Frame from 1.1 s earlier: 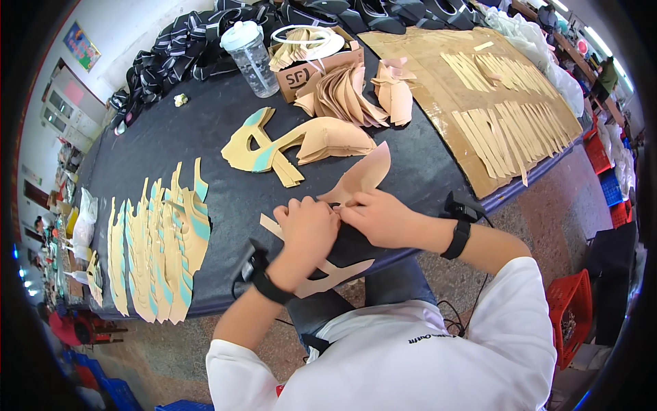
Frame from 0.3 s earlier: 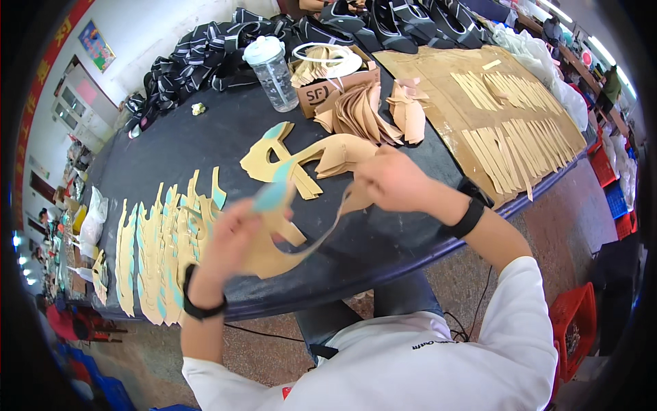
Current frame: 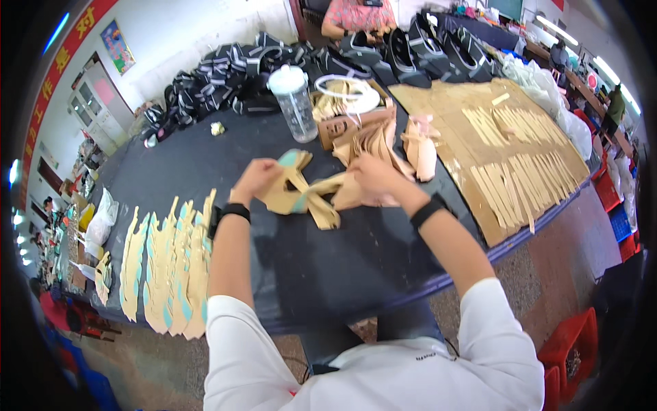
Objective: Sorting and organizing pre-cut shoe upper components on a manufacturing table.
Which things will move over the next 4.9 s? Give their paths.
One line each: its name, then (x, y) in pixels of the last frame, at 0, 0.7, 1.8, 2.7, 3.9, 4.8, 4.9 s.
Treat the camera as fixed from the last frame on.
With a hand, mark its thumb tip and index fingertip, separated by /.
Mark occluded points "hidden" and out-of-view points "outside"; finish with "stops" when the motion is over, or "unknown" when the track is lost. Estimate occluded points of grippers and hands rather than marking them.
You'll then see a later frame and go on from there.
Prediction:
tan U-shaped shoe upper piece: (228, 247) (228, 247) (243, 248) (338, 315) (361, 301) stops
narrow tan strip: hidden hidden hidden hidden (440, 129) (338, 266) (326, 263)
left hand: (281, 170)/(281, 173) (184, 174)/(180, 177) (264, 261)/(256, 259) (309, 269)/(324, 256) (317, 281)/(301, 258) (364, 277)/(370, 275) (354, 271)/(357, 268)
right hand: (354, 172)/(350, 173) (346, 233)/(343, 227) (340, 281)/(335, 279) (367, 275)/(342, 288) (455, 132)/(452, 130) (309, 250)/(302, 236) (315, 240)/(311, 229)

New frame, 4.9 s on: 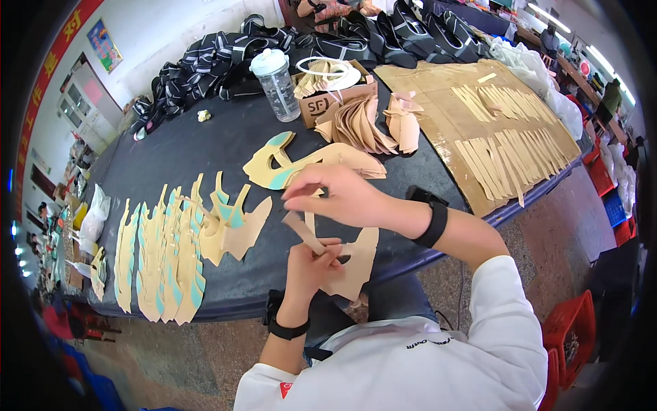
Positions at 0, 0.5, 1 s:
narrow tan strip: (310, 238) (324, 240) (327, 242)
right hand: (295, 210)/(290, 201) (358, 203)/(356, 215) (362, 237)/(363, 238)

